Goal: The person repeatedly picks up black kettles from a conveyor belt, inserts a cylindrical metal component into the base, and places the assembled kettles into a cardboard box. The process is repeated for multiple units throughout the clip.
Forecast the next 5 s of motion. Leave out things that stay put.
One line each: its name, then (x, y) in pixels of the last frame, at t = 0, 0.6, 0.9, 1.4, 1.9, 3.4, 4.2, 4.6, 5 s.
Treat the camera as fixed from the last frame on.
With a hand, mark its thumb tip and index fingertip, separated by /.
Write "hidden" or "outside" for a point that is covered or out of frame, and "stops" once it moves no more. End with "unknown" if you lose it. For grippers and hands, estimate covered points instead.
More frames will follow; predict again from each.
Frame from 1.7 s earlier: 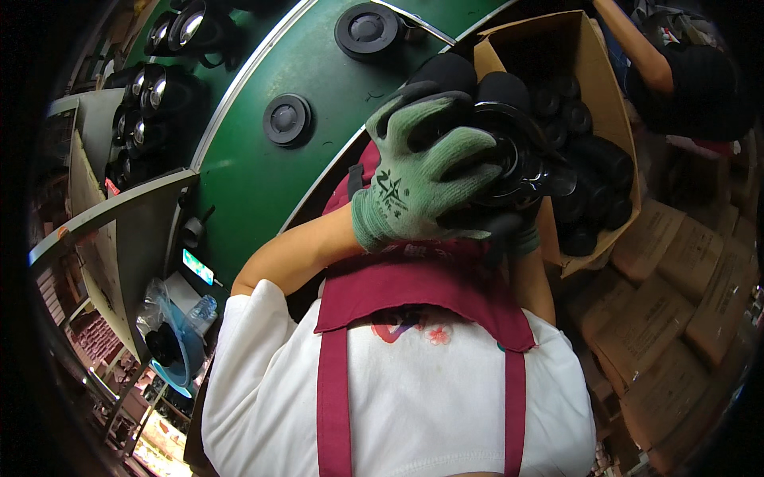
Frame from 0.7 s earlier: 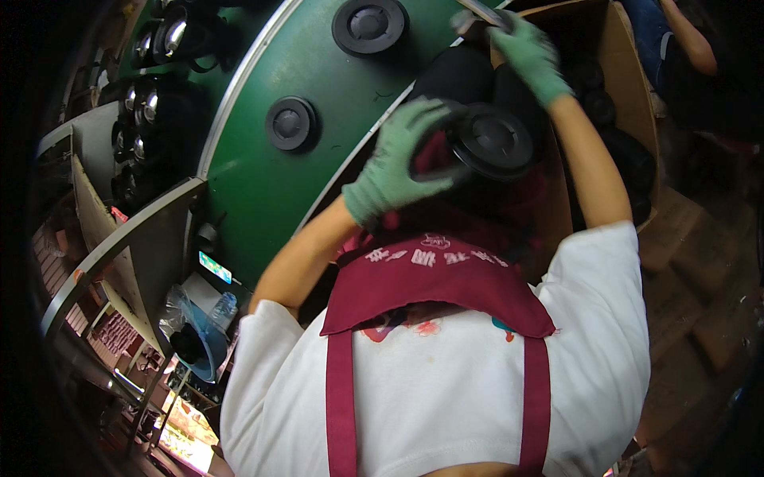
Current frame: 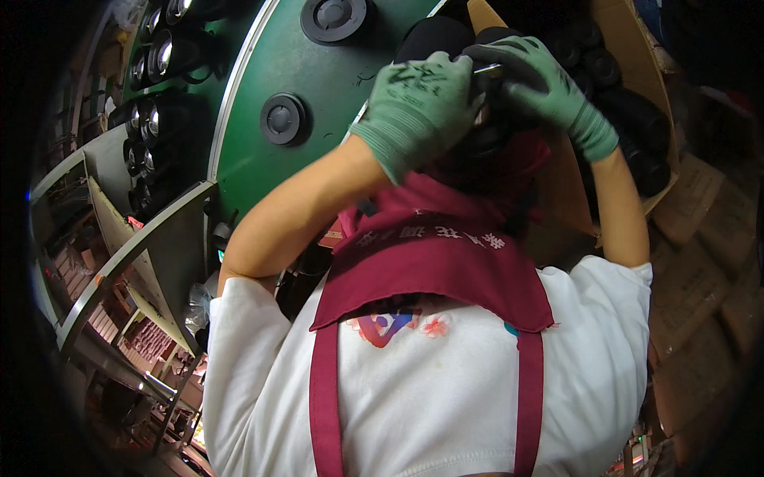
black kettle: (481, 141) (451, 134) (457, 146) (420, 133) (432, 152) outside outside stops
metal T-handle wrench: (480, 76) (471, 111) (477, 100) (448, 98) (422, 97) outside stops
left hand: (483, 89)/(462, 78) (529, 23)/(539, 15) (457, 2)/outside (430, 94)/(414, 77) (400, 99)/(420, 67) (305, 24)/(289, 3) (306, 26)/(289, 5) (303, 29)/(289, 11) (265, 53)/(245, 22)
right hand: (508, 82)/(482, 51) (428, 205)/(428, 180) (475, 48)/(472, 23) (373, 52)/(375, 34) (436, 80)/(457, 78) outside unknown

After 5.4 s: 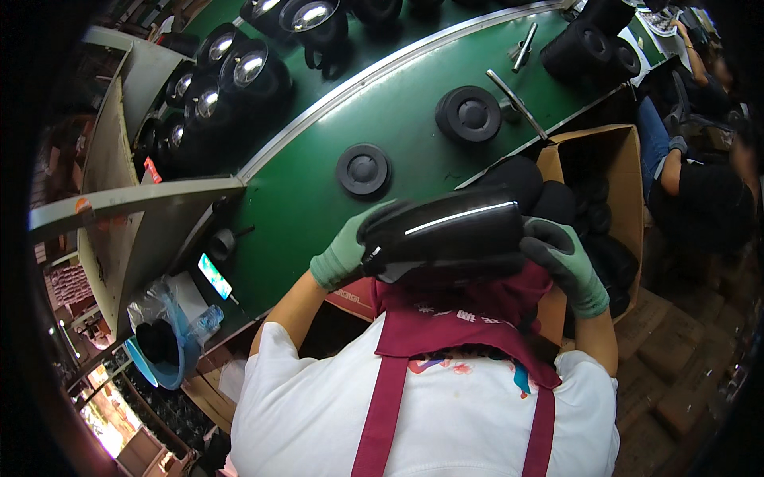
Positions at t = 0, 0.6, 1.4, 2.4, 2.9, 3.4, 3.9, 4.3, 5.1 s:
black kettle: (444, 236) (381, 240) (457, 260) (488, 266) (498, 275) (499, 264) (507, 276) (539, 266) (554, 248)
round black base cap: (472, 113) (472, 92) (543, 259) (563, 267) (557, 283) (562, 277) hidden hidden (596, 276)
left hand: (397, 253)/(400, 202) (349, 256)/(360, 234) (396, 256)/(407, 240) (429, 222)/(441, 206) (453, 256)/(467, 221) (451, 237)/(466, 215) (482, 264)/(532, 240) (514, 275)/(521, 201) (524, 195)/(518, 167)
right hand: (520, 248)/(516, 242) (449, 116)/(473, 68) (531, 294)/(536, 227) (568, 276)/(566, 236) (564, 267)/(548, 236) (563, 265)/(536, 249) (548, 252)/(524, 238) (564, 271)/(568, 244) (556, 280)/(587, 256)

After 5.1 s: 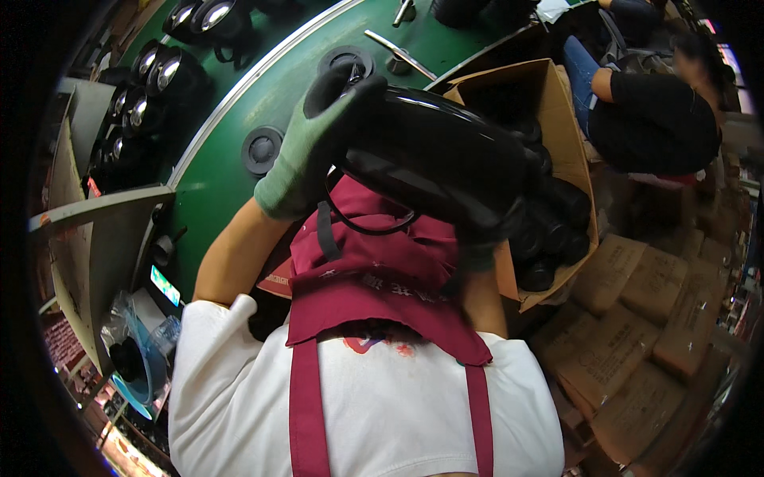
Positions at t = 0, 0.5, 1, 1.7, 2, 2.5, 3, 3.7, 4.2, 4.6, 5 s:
black kettle: (430, 155) (407, 133) (335, 23) outside outside outside stops
black kettle: hidden outside outside outside outside outside (328, 105) (276, 190) (285, 191) (305, 193) (300, 193)
round black base cap: (516, 191) (489, 143) (403, 22) hidden hidden hidden hidden hidden hidden hidden hidden
round black base cap: (346, 63) (346, 63) (346, 63) (346, 63) (346, 63) (346, 63) (346, 63) (331, 75) (359, 111) (379, 162) (389, 162)
left hand: (365, 101)/(371, 85) (343, 78)/(362, 89) outside/(287, 5) outside outside (306, 6)/outside (265, 152)/(278, 122) (277, 217)/(283, 193) (263, 218)/(268, 196) (270, 208)/(278, 189) (256, 205)/(267, 183)
right hand: (462, 203)/(495, 169) (464, 187)/(486, 112) (408, 30)/(416, 11) outside outside outside (405, 144)/(410, 98) (322, 92)/(324, 44) (347, 123)/(356, 75) (374, 179)/(369, 114) (396, 164)/(390, 113)

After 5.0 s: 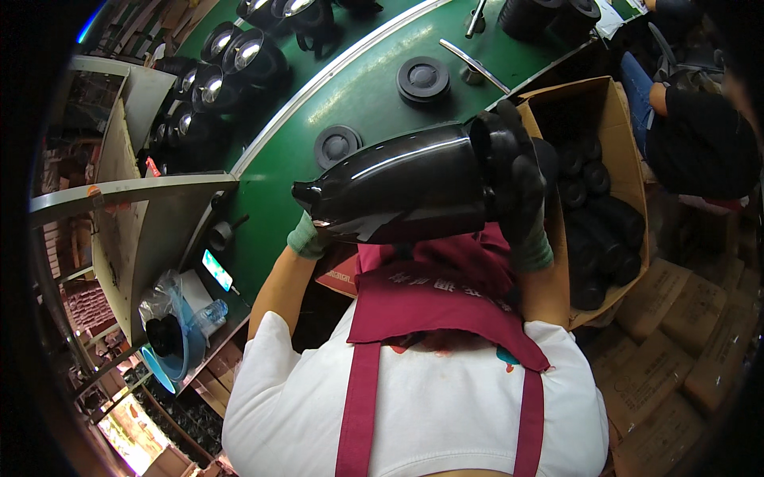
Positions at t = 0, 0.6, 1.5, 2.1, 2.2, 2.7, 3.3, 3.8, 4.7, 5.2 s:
black kettle: (398, 187) (412, 185) (432, 187) (447, 186) (435, 196) (445, 187) (450, 178) (449, 183) (476, 165) (510, 213)
round black base cap: (492, 165) (499, 174) (516, 195) (523, 204) (519, 213) (527, 193) (536, 189) (542, 193) (562, 186) (511, 199)
left hand: (342, 197)/(354, 176) (351, 194)/(363, 172) (375, 216)/(375, 172) (379, 178)/(388, 154) (381, 181)/(393, 168) (383, 167)/(395, 156) (391, 162)/(411, 144) (392, 162)/(413, 156) (405, 111)/(414, 104) (492, 234)/(494, 169)
right hand: (509, 165)/(497, 116) (507, 176)/(492, 123) (518, 176)/(501, 141) (523, 165)/(499, 140) (509, 189)/(493, 161) (530, 184)/(514, 138) (549, 182)/(527, 137) (535, 185)/(519, 152) (538, 206)/(563, 149) (526, 194)/(534, 173)

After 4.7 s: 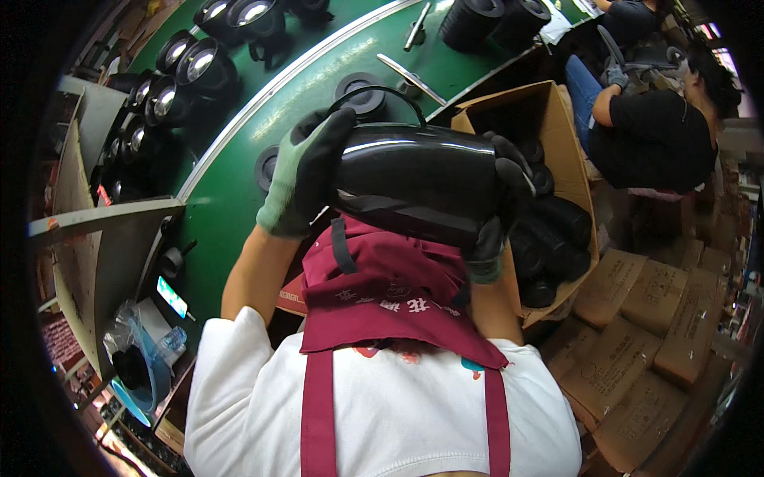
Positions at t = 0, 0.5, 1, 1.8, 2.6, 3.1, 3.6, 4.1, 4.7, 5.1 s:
black kettle: (414, 181) (451, 220) (438, 200) (455, 219) (436, 257) (455, 248) (446, 226) (428, 228) (409, 235) (408, 236)
metal T-handle wrench: (411, 81) (411, 81) (420, 87) (466, 179) (503, 231) (499, 240) (495, 209) (442, 184) (430, 197) (420, 203)
round black base cap: (501, 193) (454, 207) (443, 195) (461, 201) (469, 266) (479, 263) (449, 220) (433, 210) (415, 220) (411, 224)
left hand: (347, 128)/(355, 121) (437, 242)/(435, 179) (427, 228)/(412, 156) (454, 189)/(437, 176) (471, 236)/(474, 219) (457, 233)/(474, 190) (419, 254)/(439, 190) (424, 177)/(431, 149) (414, 211)/(412, 185) (401, 208)/(417, 190)
right hand: (478, 215)/(501, 158) (468, 201)/(476, 181) (427, 102)/(436, 90) (474, 164)/(461, 153) (461, 269)/(441, 268) (523, 232)/(523, 221) (516, 229)/(519, 217) (462, 194)/(461, 167) (443, 203)/(445, 197) (433, 217)/(442, 226)

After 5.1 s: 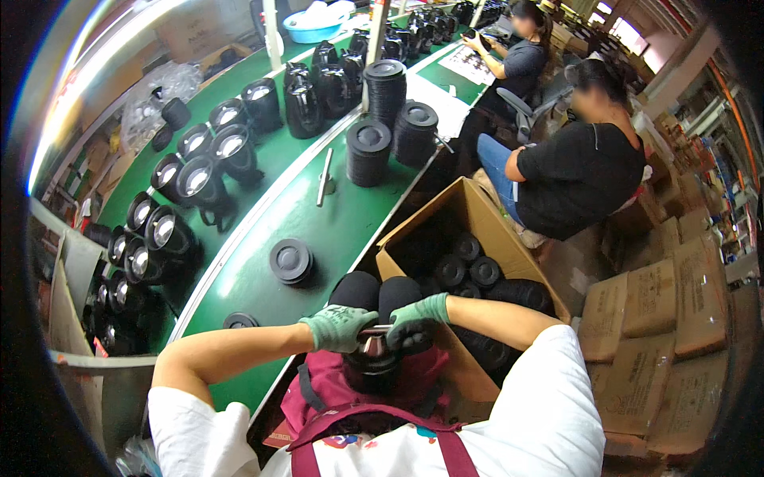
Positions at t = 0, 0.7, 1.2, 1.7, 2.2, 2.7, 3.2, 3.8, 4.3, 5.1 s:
black kettle: (372, 367) (375, 341) (297, 317) (283, 149) (275, 133) (275, 133) (275, 133) (275, 133) (275, 133) hidden
black kettle: (263, 105) (263, 105) (263, 105) (263, 105) (260, 94) (271, 63) (297, 283) (329, 379) (271, 381) (288, 363)
metal T-handle wrench: (375, 336) (402, 291) (326, 236) (314, 240) stops
round black base cap: (374, 355) (380, 335) (290, 297) hidden hidden hidden hidden hidden hidden hidden
round black base cap: (290, 260) (290, 260) (290, 260) (290, 260) (290, 260) (290, 260) (290, 260) (290, 260) (286, 262) (319, 342)
left hand: (360, 344)/(371, 324) (376, 316)/(374, 273) (287, 342)/(270, 311) (249, 240)/(244, 234) (258, 275)/(244, 250) (257, 277)/(245, 255) (249, 321)/(240, 283) (280, 393)/(272, 361) (258, 408)/(259, 390) (272, 381)/(274, 363)
right hand: (392, 344)/(402, 349) (407, 310)/(411, 316) (337, 249)/(349, 233) (305, 156)/(309, 148) (265, 98)/(278, 75) (271, 74)/(277, 56) (314, 277)/(315, 263) (376, 359)/(361, 348) (282, 280)/(271, 241) (318, 373)/(313, 316)

